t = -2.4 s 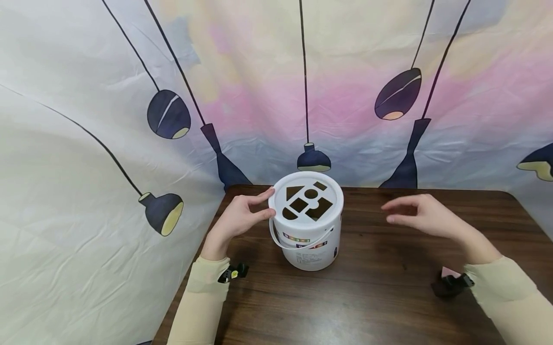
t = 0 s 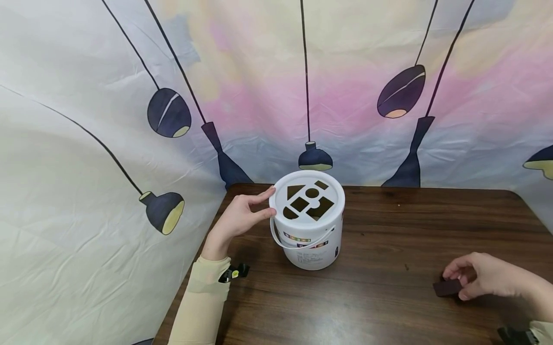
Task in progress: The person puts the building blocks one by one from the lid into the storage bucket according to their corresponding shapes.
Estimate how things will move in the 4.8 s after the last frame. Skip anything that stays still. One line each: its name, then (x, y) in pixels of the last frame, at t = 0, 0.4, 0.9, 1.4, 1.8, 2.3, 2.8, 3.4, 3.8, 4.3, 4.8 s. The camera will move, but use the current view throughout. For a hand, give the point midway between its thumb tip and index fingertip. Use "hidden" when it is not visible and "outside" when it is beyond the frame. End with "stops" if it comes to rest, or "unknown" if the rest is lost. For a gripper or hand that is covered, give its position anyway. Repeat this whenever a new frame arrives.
dark brown triangular block: (447, 287) (438, 277) (419, 252) (401, 234) (379, 226) (370, 208) (361, 195) (353, 180) (346, 181) (324, 178) (311, 173)
right hand: (447, 286) (436, 271) (416, 250) (397, 230) (376, 223) (372, 204) (362, 189) (353, 170) (334, 180) (313, 181) (302, 174)

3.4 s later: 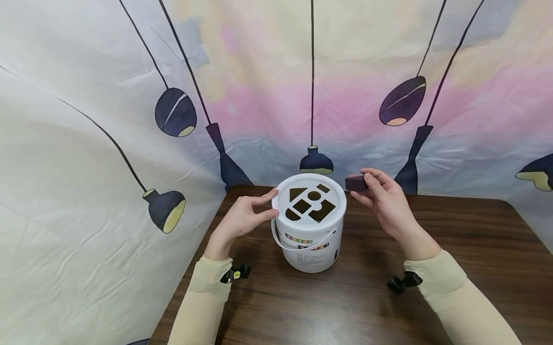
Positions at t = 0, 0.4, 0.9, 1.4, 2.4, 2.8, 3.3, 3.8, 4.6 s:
dark brown triangular block: (356, 183) (349, 183) (327, 181) (315, 175) (302, 183) (304, 187) (299, 192) (297, 191) hidden
right hand: (355, 173) (337, 183) (316, 183) (305, 176) (292, 184) (294, 190) (293, 190) (293, 188) (296, 185)

